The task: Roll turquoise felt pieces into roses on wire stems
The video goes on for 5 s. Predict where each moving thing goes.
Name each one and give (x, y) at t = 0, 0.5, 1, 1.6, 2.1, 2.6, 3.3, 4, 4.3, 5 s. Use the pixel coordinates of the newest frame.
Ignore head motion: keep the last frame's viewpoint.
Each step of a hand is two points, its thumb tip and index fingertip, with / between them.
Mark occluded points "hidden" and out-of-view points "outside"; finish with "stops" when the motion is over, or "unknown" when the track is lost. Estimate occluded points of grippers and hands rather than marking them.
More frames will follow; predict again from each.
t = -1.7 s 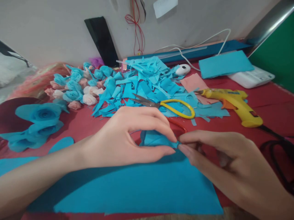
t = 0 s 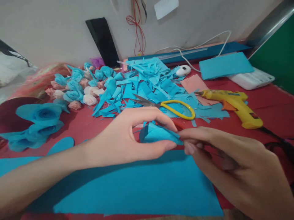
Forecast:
rolled turquoise felt rose: (158, 133) (157, 131) (158, 130) (157, 131) (158, 133) (158, 134) (156, 125) (159, 129) (161, 142) (163, 149)
left hand: (170, 144)/(176, 135) (168, 137)/(171, 134) (168, 135)/(169, 134) (168, 138)/(174, 133) (168, 137)/(175, 134) (169, 137)/(172, 137) (170, 131)/(166, 128) (170, 133)/(170, 131) (173, 149)/(179, 145) (176, 158)/(183, 155)
right hand: (191, 145)/(178, 141) (184, 139)/(174, 134) (188, 140)/(176, 135) (190, 145)/(179, 138) (186, 145)/(176, 136) (185, 148)/(173, 142) (213, 123)/(204, 117) (229, 118)/(225, 115) (194, 141)/(189, 145) (190, 148)/(188, 151)

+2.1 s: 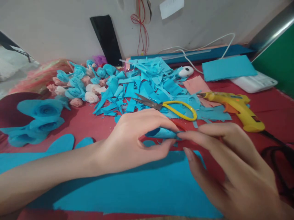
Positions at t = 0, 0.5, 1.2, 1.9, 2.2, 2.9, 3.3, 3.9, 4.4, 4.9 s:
rolled turquoise felt rose: (161, 133) (161, 134) (160, 125) (162, 129) (165, 142) (167, 149) (168, 151) (171, 153) (174, 156) (171, 154)
left hand: (172, 137)/(179, 135) (172, 138)/(175, 138) (174, 131)/(170, 128) (173, 134)/(173, 131) (176, 149)/(182, 146) (179, 158)/(187, 156) (180, 160)/(186, 156) (176, 157)/(189, 154) (180, 159)/(194, 156) (181, 157)/(191, 153)
right hand: (190, 146)/(180, 137) (188, 149)/(176, 143) (218, 125)/(209, 118) (234, 120)/(230, 118) (199, 142)/(193, 146) (194, 149)/(192, 152) (192, 150)/(193, 152) (192, 152)/(192, 153) (193, 151)/(190, 156) (191, 155)/(186, 156)

